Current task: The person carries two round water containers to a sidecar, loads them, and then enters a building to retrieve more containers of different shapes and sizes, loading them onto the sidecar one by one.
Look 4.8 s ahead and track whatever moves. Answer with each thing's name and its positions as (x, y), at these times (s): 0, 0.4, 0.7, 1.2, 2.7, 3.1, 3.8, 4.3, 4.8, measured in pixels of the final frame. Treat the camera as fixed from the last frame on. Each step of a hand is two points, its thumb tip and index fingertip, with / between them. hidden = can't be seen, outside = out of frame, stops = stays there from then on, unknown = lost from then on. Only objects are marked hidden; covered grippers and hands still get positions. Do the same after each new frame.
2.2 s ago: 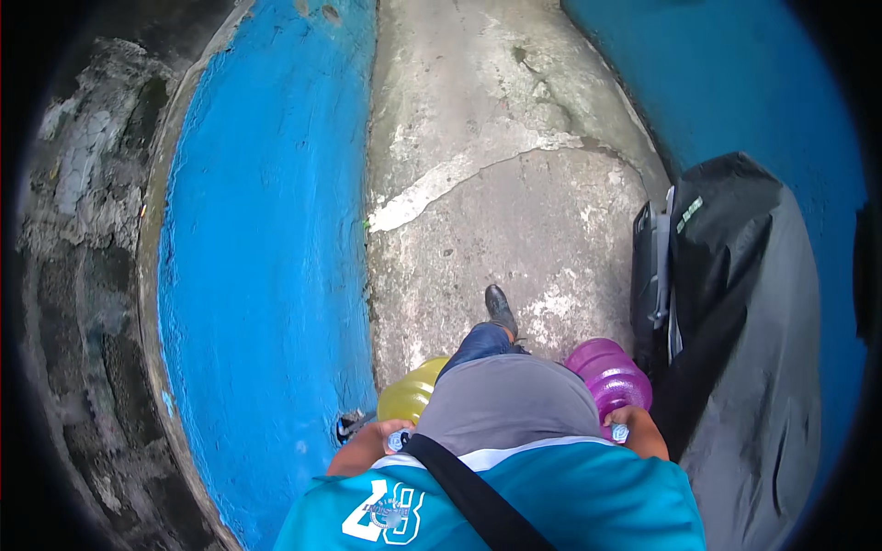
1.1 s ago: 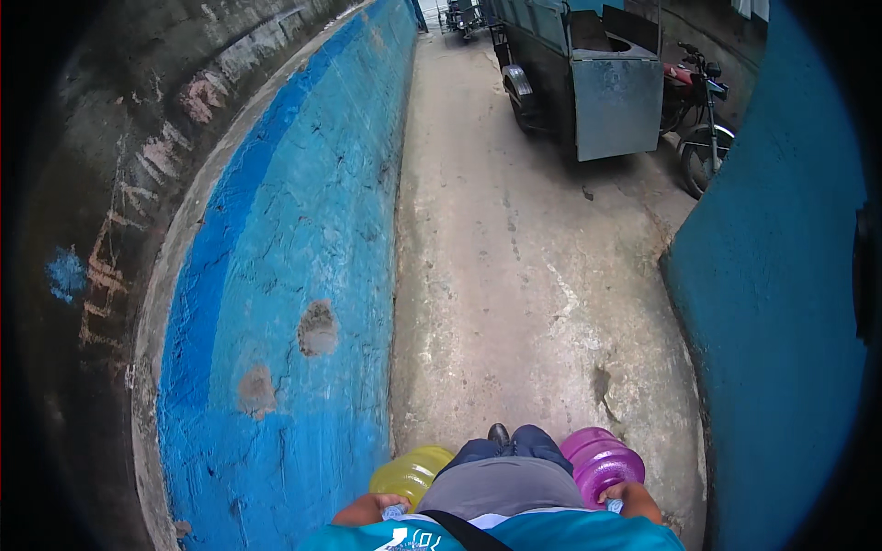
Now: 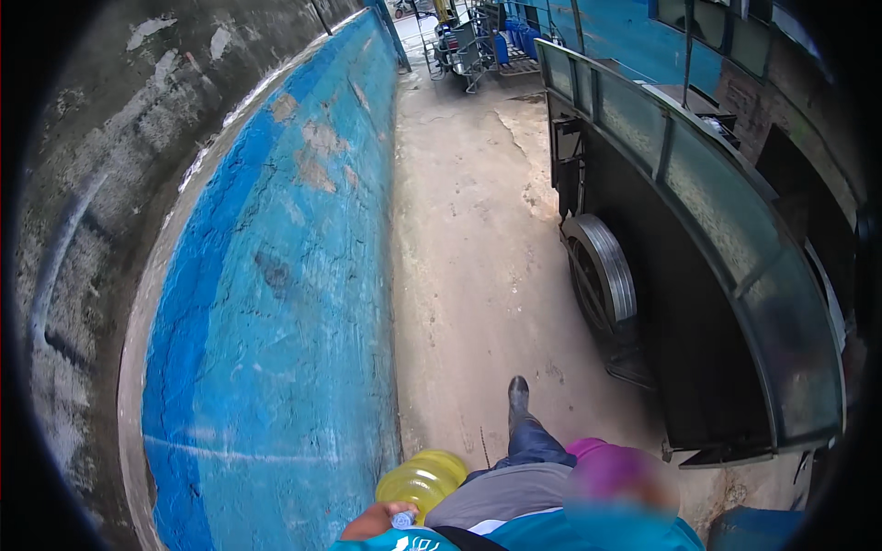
yellow round water jug: (420, 485) (393, 303) (399, 212) (426, 131) (510, 61) (511, 58) (509, 46) (505, 52) (505, 52)
purple round water jug: (601, 466) (563, 320) (537, 236) (524, 163) (565, 57) (546, 39) (528, 39) (526, 50) (515, 46)
left hand: (412, 524)/(415, 517) (388, 282)/(391, 286) (398, 181)/(399, 186) (428, 103)/(427, 108) (509, 48)/(506, 50) (510, 43)/(507, 46) (524, 36)/(517, 36) (523, 42)/(525, 47) (513, 34)/(516, 40)
right hand: (599, 476)/(605, 479) (565, 349)/(570, 354) (536, 255)/(540, 261) (517, 174)/(520, 179) (567, 57)/(570, 62) (551, 37)/(554, 40) (526, 33)/(530, 38) (542, 53)/(541, 59) (527, 47)/(525, 50)

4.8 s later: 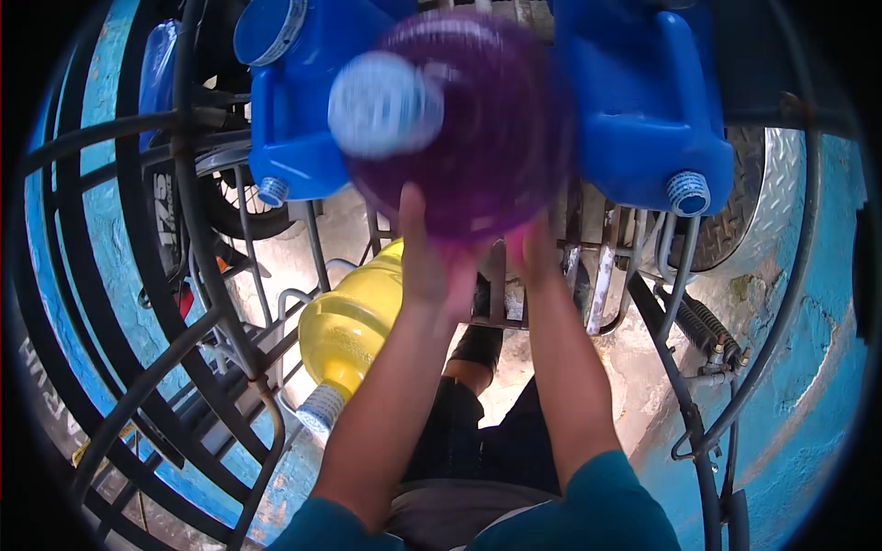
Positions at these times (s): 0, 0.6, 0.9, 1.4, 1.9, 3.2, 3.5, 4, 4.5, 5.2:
yellow round water jug: (356, 328) (378, 329) (385, 325) (480, 247) (478, 186) outside outside outside outside outside
purple round water jug: (462, 127) (469, 1) stops
left hand: (409, 189)/(461, 162) (390, 429)/(397, 422) (373, 372)/(386, 356) (409, 278)/(436, 259) (416, 264)/(457, 241) outside outside outside outside outside
right hand: (543, 190)/(525, 167) (375, 410)/(346, 363) (337, 421)/(321, 405) (416, 344)/(395, 297) (506, 304)/(525, 239) outside outside outside outside unknown

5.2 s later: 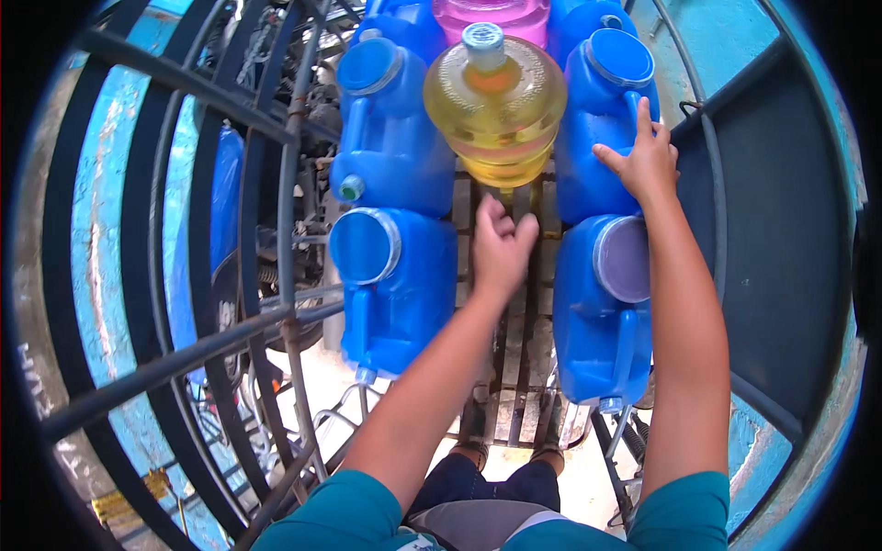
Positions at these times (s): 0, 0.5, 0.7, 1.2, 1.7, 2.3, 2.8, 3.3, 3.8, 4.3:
left hand: (534, 221)/(491, 197) (484, 505)/(466, 485) (476, 533)/(455, 520) outside outside outside outside outside outside outside
right hand: (602, 150)/(645, 101) (600, 129)/(644, 94) (582, 179)/(632, 144) (449, 466)/(451, 443) (381, 515)/(368, 501) (302, 546)/(295, 540) outside/(286, 546) outside outside outside

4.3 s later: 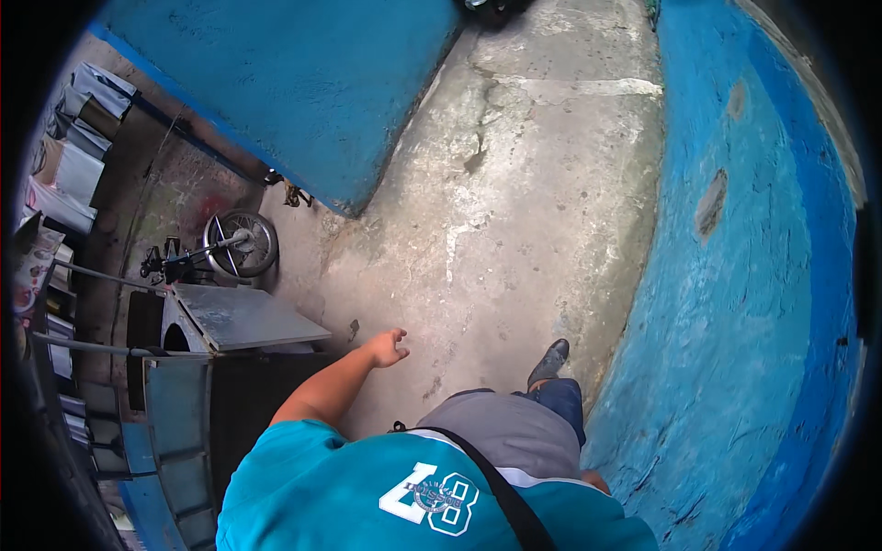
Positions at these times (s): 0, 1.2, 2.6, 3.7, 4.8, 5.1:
left hand: (408, 352)/(403, 333) (539, 17)/(530, 22) outside outside outside outside
right hand: (568, 487)/(565, 483) (667, 91)/(671, 97) outside outside outside outside

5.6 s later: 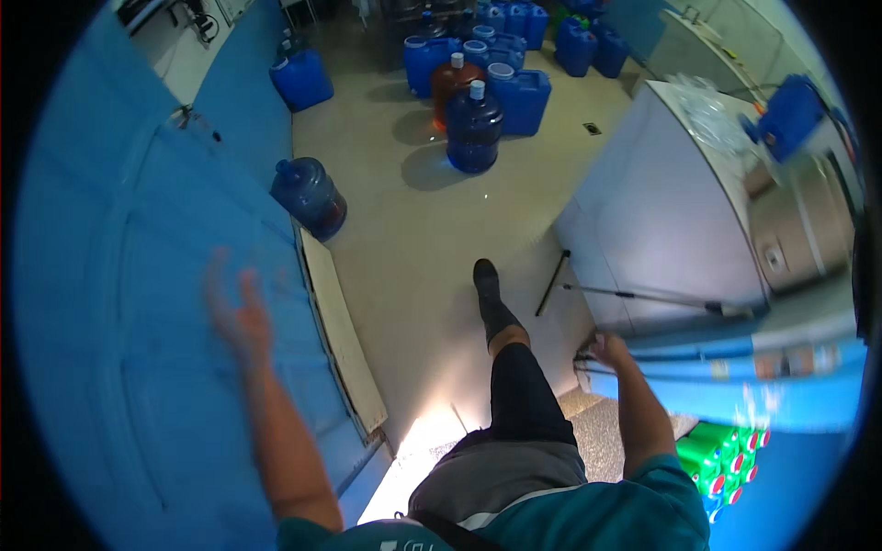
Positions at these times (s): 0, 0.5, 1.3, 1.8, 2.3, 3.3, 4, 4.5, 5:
blue round water jug: (473, 132) (473, 132) (495, 145) (505, 175) (511, 204) (520, 335) (536, 428) (548, 473) (477, 525)
left hand: (249, 267)/(228, 251) (164, 205)/(141, 184) (173, 203)/(144, 184) unknown
right hand: (594, 350)/(603, 342) (499, 113)/(503, 104) (504, 134)/(508, 132) (512, 174)/(518, 175) (520, 199)/(524, 200) (554, 382)/(557, 374) (601, 455)/(604, 444) (622, 479)/(624, 463) outside

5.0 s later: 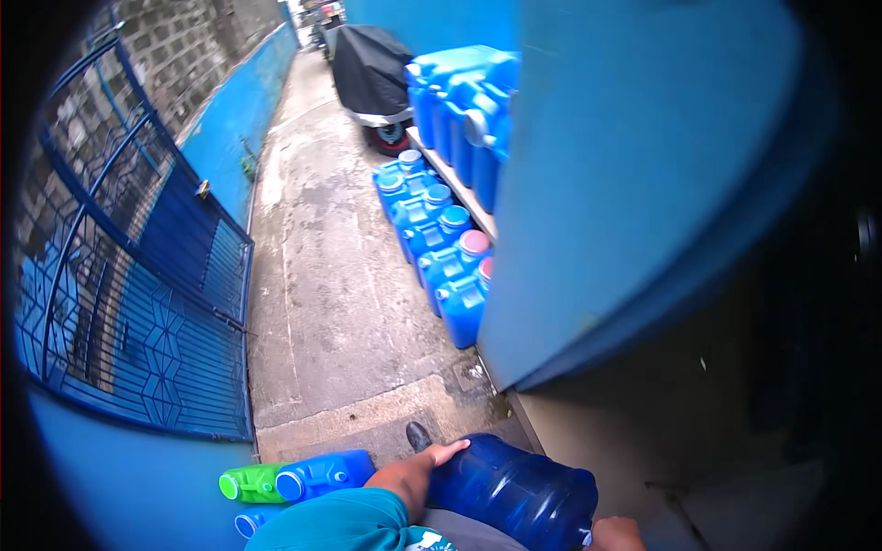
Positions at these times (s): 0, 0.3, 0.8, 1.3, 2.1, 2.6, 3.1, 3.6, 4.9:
blue round water jug: (513, 490) (414, 387) (310, 214) (289, 138) (293, 87) (294, 76) (295, 66) (297, 58) (300, 48)
left hand: (465, 442)/(449, 455) (372, 350)/(372, 370) (277, 210)/(283, 232) unknown
right hand: (595, 536)/(605, 525) (491, 444)/(511, 416) (355, 205)/(370, 192) (322, 118)/(329, 116) (310, 70)/(313, 70) (307, 63)/(311, 62) (306, 54)/(309, 53) (307, 51)/(310, 51) (306, 39)/(308, 39)

